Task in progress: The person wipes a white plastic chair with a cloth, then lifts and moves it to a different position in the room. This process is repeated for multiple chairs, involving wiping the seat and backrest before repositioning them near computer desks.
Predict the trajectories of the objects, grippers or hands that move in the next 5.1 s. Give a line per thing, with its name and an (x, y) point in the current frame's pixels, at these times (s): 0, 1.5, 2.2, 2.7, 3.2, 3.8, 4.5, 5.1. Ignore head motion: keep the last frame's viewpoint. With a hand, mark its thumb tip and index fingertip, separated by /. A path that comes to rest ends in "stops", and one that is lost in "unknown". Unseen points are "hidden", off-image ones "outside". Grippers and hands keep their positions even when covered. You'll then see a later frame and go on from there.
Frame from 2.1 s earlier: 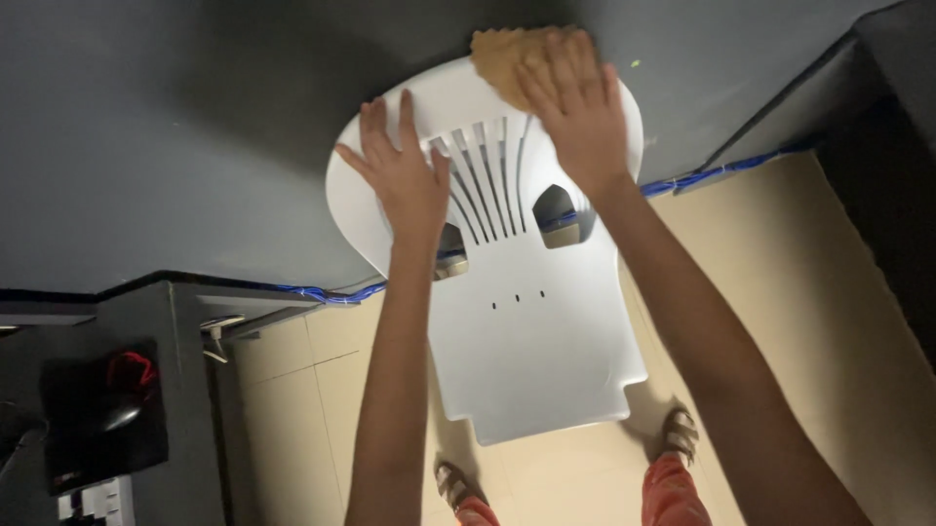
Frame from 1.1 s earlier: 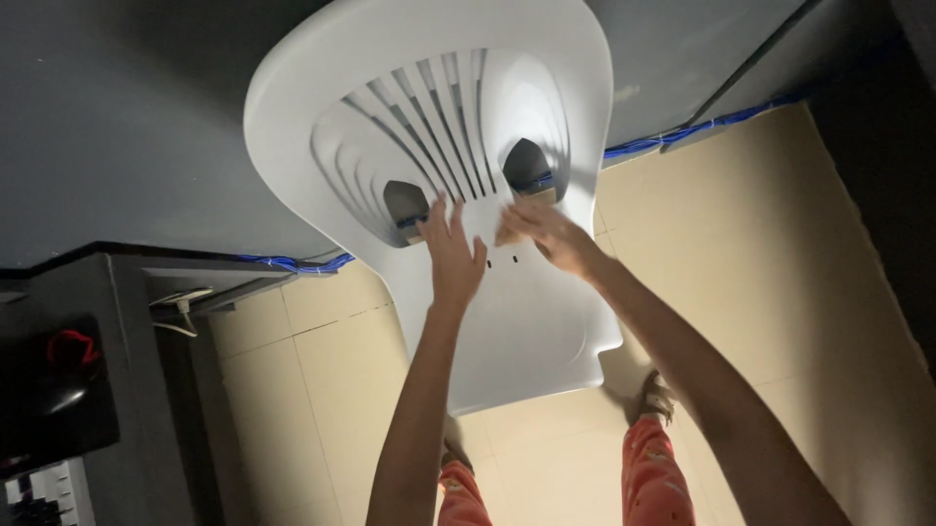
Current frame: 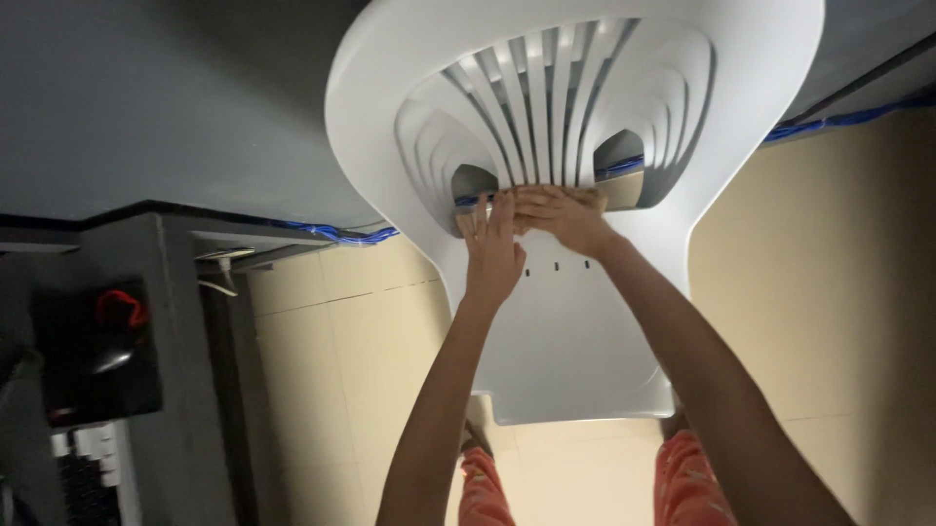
tan cleaning cloth: (526, 207) (536, 285) (504, 323) (583, 251) (615, 267) (561, 364) (174, 525) (113, 496)
left hand: (514, 244)/(507, 195) (536, 293)/(504, 261) (504, 343)/(469, 318) (531, 357)/(509, 327) (594, 386)/(577, 351) (544, 422)/(523, 393) outside outside
right hand: (537, 223)/(510, 220) (510, 316)/(498, 274) (478, 347)/(464, 308) (586, 267)/(585, 243) (611, 302)/(599, 289) (559, 389)/(549, 362) outside outside/(129, 517)

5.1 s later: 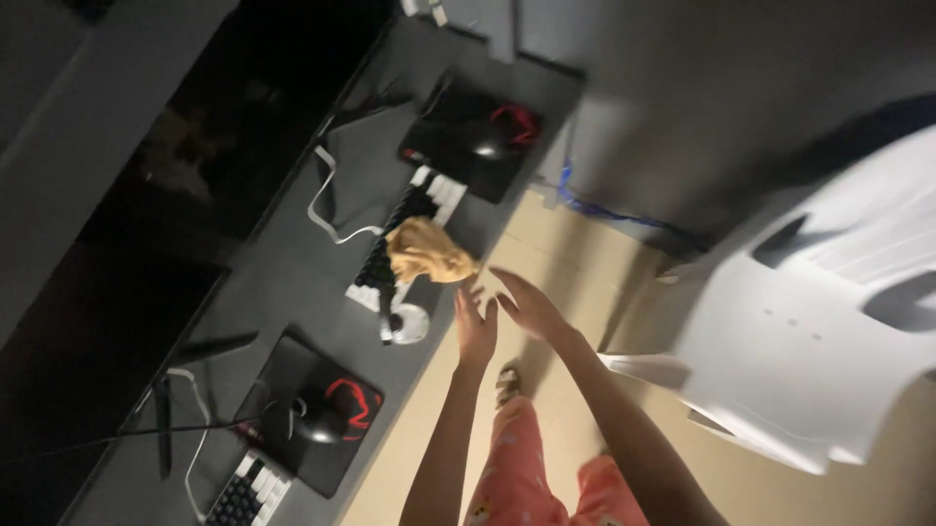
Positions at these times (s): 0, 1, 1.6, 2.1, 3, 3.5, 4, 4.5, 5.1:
white plastic chair: (804, 300) (799, 278) (825, 281) (821, 280) (828, 284) (823, 285) (829, 285) (815, 287) (738, 284)
left hand: (492, 301)/(474, 276) (814, 258)/(800, 221) (891, 157)/(859, 161) (886, 152)/(845, 164) (899, 155)/(875, 149) (881, 163)/(859, 161) (888, 162)/(862, 161) (859, 182)/(847, 170) (692, 325)/(665, 319)
right hand: (498, 297)/(492, 267) outside outside outside outside outside outside outside (820, 393)/(846, 409)

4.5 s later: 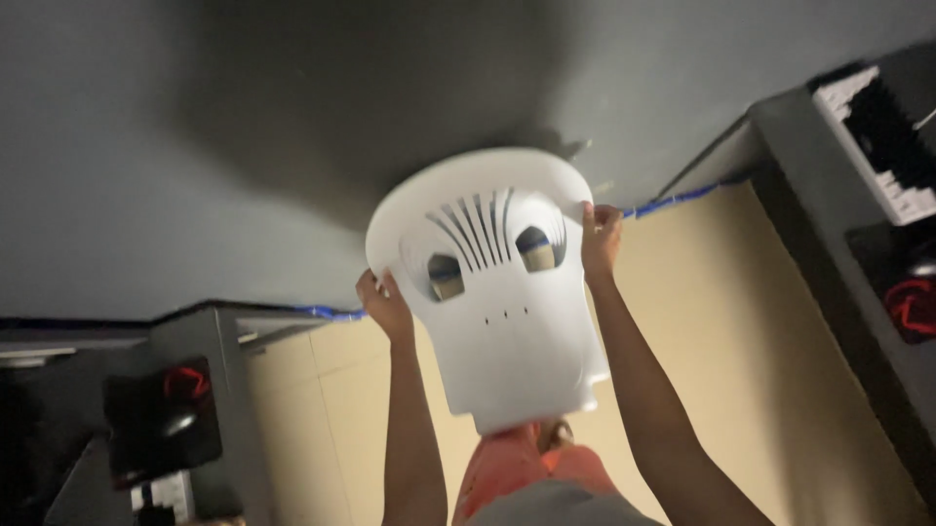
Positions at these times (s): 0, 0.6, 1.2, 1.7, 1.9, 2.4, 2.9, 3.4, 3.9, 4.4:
white plastic chair: (496, 283) (487, 291) (486, 287) (485, 291) (488, 290) (489, 292) (489, 285) (492, 293) (491, 298) (485, 311)
left hand: (389, 273)/(379, 269) (451, 381)/(439, 387) (460, 372)/(440, 385) (459, 378)/(440, 389) (462, 380)/(447, 388) (459, 382)/(437, 390) (439, 257)/(408, 250) (409, 223)/(410, 220) (413, 222)/(422, 229) (412, 232)/(418, 233)
right hand: (587, 207)/(596, 211) (562, 346)/(591, 333) (557, 336)/(583, 333) (552, 341)/(585, 346) (555, 342)/(588, 348) (578, 323)/(592, 336) (579, 319)/(590, 337) (579, 314)/(587, 333) (509, 226)/(530, 205) (526, 204)/(514, 211)

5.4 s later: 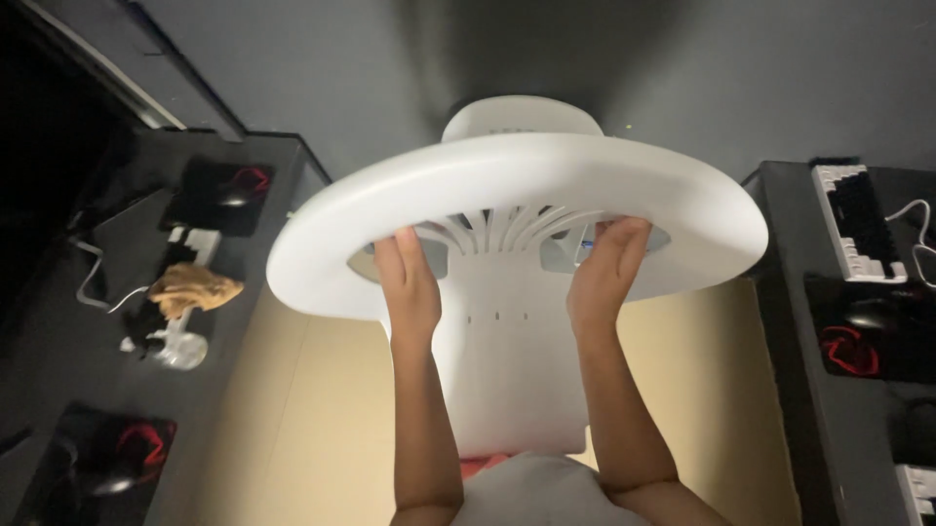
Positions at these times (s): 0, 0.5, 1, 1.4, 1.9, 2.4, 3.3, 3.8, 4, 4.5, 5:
white plastic chair: (500, 285) (405, 466) outside outside outside outside outside outside outside outside outside
left hand: (401, 225)/(418, 207) (288, 476)/(296, 441) outside outside outside outside outside outside outside outside outside
right hand: (628, 218)/(610, 206) (511, 362)/(492, 289) outside outside outside outside outside outside outside outside outside

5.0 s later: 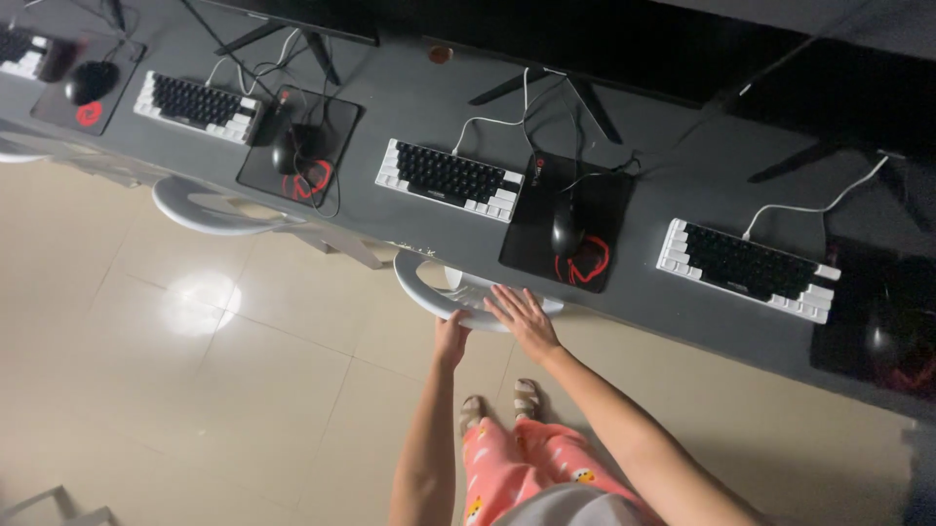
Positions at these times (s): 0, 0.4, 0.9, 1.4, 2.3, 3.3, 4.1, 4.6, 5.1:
left hand: (464, 312)/(461, 301) (466, 310)/(465, 300) (457, 329)/(457, 319) (509, 368)/(517, 359) outside outside outside outside outside
right hand: (520, 320)/(485, 298) (531, 320)/(496, 290) (492, 350)/(491, 308) (524, 383)/(543, 356) outside outside outside outside outside

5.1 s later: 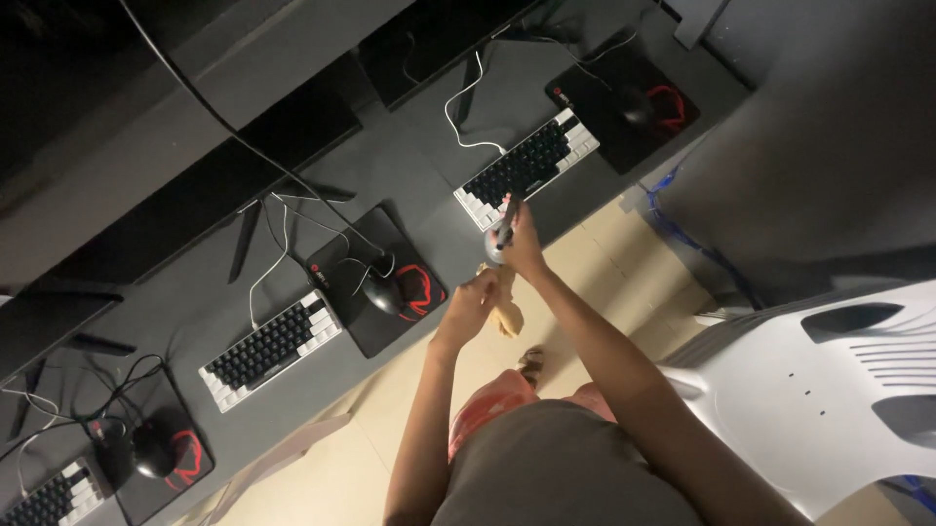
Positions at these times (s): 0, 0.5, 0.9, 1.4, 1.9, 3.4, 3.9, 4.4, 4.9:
tan cleaning cloth: (503, 304) (580, 271) (617, 248) (676, 220) (596, 234) (603, 290) (781, 366) outside (824, 421)
clear spray bottle with black nozzle: (500, 238) (608, 278) (633, 317) (652, 320) (613, 276) (517, 227) stops
left hand: (498, 292)/(500, 285) (571, 252)/(577, 239) (640, 193)/(641, 187) (667, 190)/(664, 179) (581, 209)/(578, 203) (606, 280)/(607, 274) (749, 351)/(752, 339) (894, 411)/(905, 402) (772, 407)/(775, 397)
right hand: (488, 236)/(507, 195) (609, 259)/(613, 240) (640, 302)/(638, 288) (658, 294)/(663, 284) (604, 268)/(627, 246) (596, 302)/(597, 275) (787, 389)/(793, 374) (918, 469)/(930, 460) (778, 443)/(787, 437)

